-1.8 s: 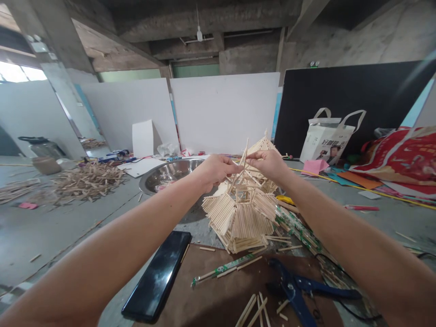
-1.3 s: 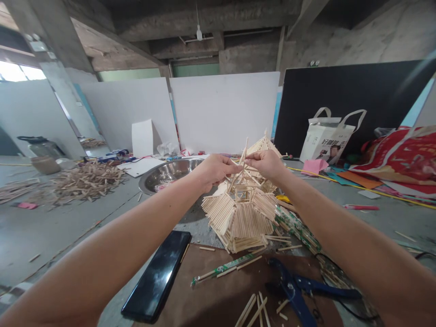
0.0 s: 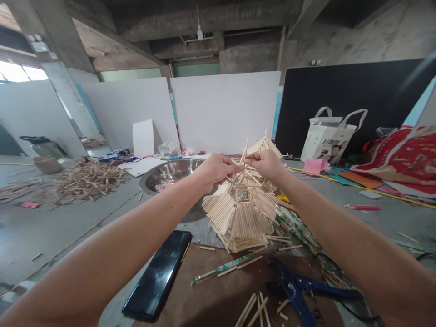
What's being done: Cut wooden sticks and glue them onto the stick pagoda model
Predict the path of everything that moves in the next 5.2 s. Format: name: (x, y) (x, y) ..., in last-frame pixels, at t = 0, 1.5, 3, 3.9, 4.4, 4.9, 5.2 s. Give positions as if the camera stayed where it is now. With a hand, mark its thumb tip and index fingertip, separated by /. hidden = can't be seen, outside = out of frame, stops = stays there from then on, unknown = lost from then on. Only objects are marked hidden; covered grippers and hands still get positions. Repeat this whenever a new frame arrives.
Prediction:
thin wooden stick: hidden hidden hidden hidden hidden outside (255, 324)
left hand: (245, 167)/(234, 172) (245, 167)/(234, 172) (246, 167)/(235, 173) (240, 162)/(232, 173) (211, 196)/(211, 199) (230, 291)/(229, 291) outside/(244, 324)
right hand: (245, 162)/(242, 161) (245, 161)/(242, 160) (245, 161)/(243, 160) (247, 160)/(245, 159) (279, 176)/(276, 171) (296, 264)/(293, 269) outside

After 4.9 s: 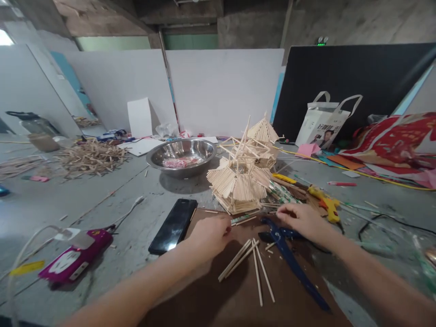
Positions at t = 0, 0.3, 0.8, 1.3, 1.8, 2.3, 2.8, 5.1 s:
thin wooden stick: (238, 261) (247, 252) (251, 250) (229, 222) (220, 207) (211, 192) (211, 185) (216, 159)
left hand: (230, 233)/(229, 235) (247, 259)/(239, 254) (244, 253)/(241, 254) (230, 209)/(232, 213) (219, 195)/(221, 199) (214, 184)/(215, 187) (213, 182)/(213, 184) (220, 163)/(220, 169)
right hand: (280, 214)/(278, 219) (272, 253)/(269, 256) (282, 236)/(278, 238) (267, 189)/(265, 184) (254, 203)/(251, 197) (243, 212)/(244, 197) (234, 221)/(235, 198) unknown

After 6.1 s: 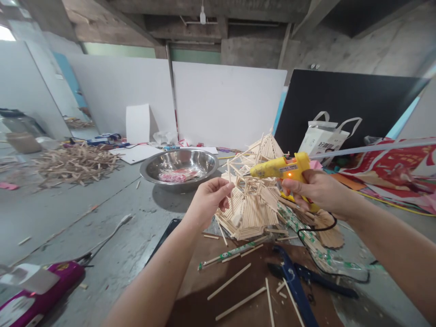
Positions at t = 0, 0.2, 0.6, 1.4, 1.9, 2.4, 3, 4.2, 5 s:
yellow hot glue gun: (288, 172) (288, 171) (288, 171) (292, 167) (305, 168) (304, 170) (305, 170) (352, 227) hidden
thin wooden stick: (229, 182) (230, 182) (230, 181) (231, 182) (240, 185) (242, 186) (243, 186) (238, 160) (257, 156)
left hand: (233, 185)/(231, 192) (234, 186)/(232, 192) (234, 185)/(231, 192) (235, 187)/(232, 194) (244, 195)/(236, 200) (245, 196)/(239, 202) (244, 196)/(240, 201) (243, 169)/(232, 171) (269, 157)/(257, 157)
right hand: (282, 182)/(285, 190) (282, 181)/(288, 190) (282, 182)/(288, 190) (287, 177)/(292, 186) (298, 180)/(298, 193) stops

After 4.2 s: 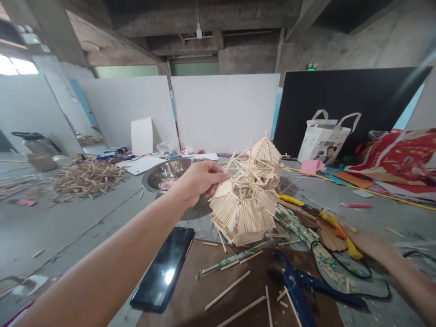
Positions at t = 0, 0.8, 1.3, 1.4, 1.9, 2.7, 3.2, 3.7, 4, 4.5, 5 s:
thin wooden stick: (227, 168) (244, 163) (243, 169) stops
left hand: (232, 176)/(222, 179) (256, 163)/(245, 164) (255, 164)/(246, 170) (252, 164)/(243, 170) (246, 167)/(239, 170) stops

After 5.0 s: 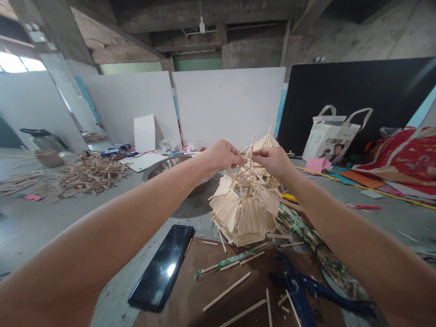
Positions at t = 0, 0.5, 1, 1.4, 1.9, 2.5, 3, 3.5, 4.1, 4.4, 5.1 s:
right hand: (251, 157)/(249, 156) (251, 157)/(249, 156) (251, 157)/(249, 156) (251, 157)/(249, 156) (251, 157)/(248, 156) (252, 155)/(253, 154) (242, 181)/(236, 178) stops

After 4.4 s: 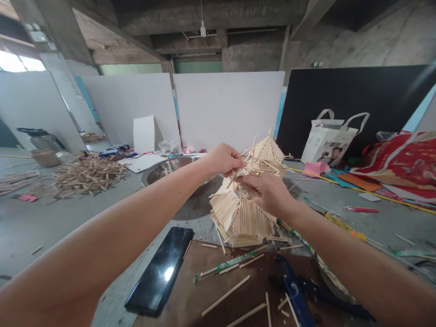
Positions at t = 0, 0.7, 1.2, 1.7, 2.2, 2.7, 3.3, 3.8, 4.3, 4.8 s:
yellow hot glue gun: (337, 221) (337, 221) (337, 221) (337, 221) (337, 221) (337, 221) (337, 221) (368, 250) (376, 239) (392, 216)
thin wooden stick: (225, 295) (225, 295) (225, 295) (225, 295) (225, 295) (225, 295) (242, 289) (258, 286) (271, 280) (259, 254)
left hand: (247, 166)/(242, 171) (248, 166)/(242, 171) (248, 166)/(242, 171) (248, 165)/(243, 170) (233, 160)/(231, 165) (228, 259)/(229, 265) (228, 292)/(234, 290) (255, 290)/(255, 297) (280, 264)/(277, 269) (266, 240)/(261, 248)
right hand: (243, 186)/(235, 182) (243, 186)/(235, 181) (244, 187)/(235, 181) (244, 185)/(239, 182) (247, 184)/(242, 179) (293, 227)/(285, 220) (341, 258)/(337, 254) (361, 247)/(372, 251) unknown

